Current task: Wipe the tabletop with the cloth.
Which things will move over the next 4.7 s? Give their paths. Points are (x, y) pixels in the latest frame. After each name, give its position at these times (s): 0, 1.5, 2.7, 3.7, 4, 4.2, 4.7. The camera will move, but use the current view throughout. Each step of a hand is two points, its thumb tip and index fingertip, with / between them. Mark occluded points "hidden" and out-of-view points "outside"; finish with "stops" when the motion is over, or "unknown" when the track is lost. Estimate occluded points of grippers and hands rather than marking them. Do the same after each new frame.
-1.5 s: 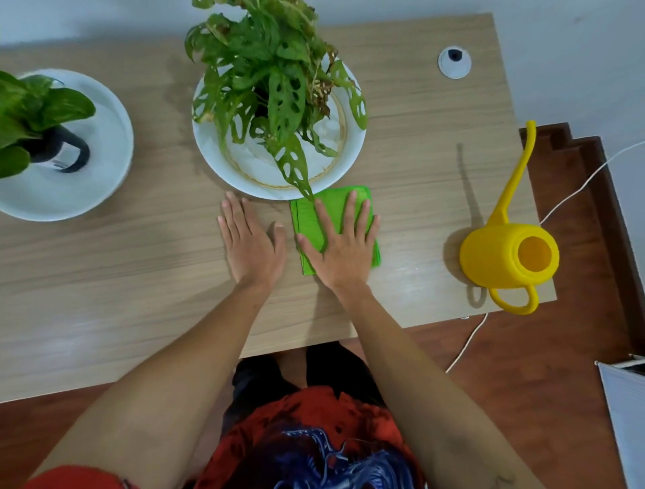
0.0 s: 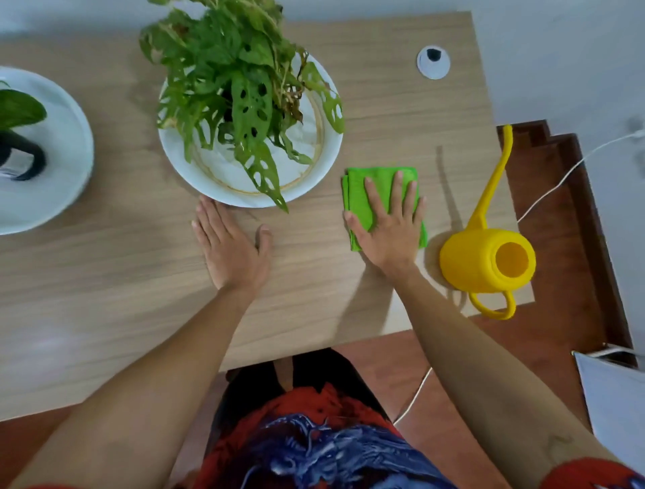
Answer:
green folded cloth: (384, 209) (146, 133) outside outside outside outside outside
left hand: (260, 228)/(213, 203) (53, 283)/(0, 260) outside outside outside outside outside
right hand: (349, 214)/(371, 184) (112, 151)/(124, 109) outside outside outside outside outside/(6, 258)

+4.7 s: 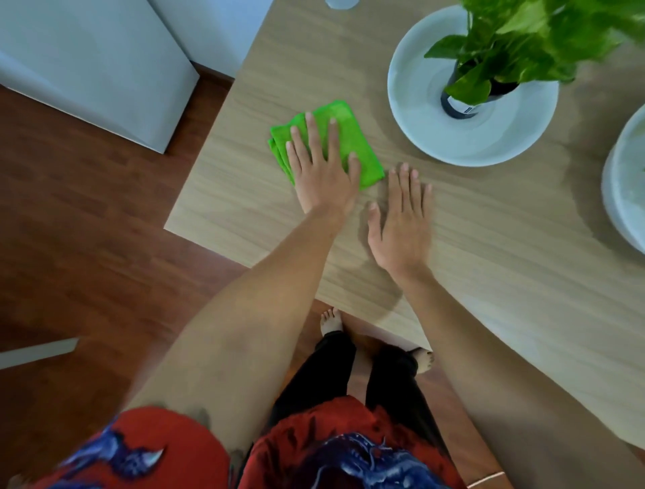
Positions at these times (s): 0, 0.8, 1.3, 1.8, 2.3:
green folded cloth: (326, 151) (244, 194) (228, 203) (274, 168) (282, 168)
left hand: (351, 158)/(328, 125) (275, 195)/(242, 169) (262, 204)/(229, 179) (305, 185)/(295, 143) (317, 192)/(306, 152)

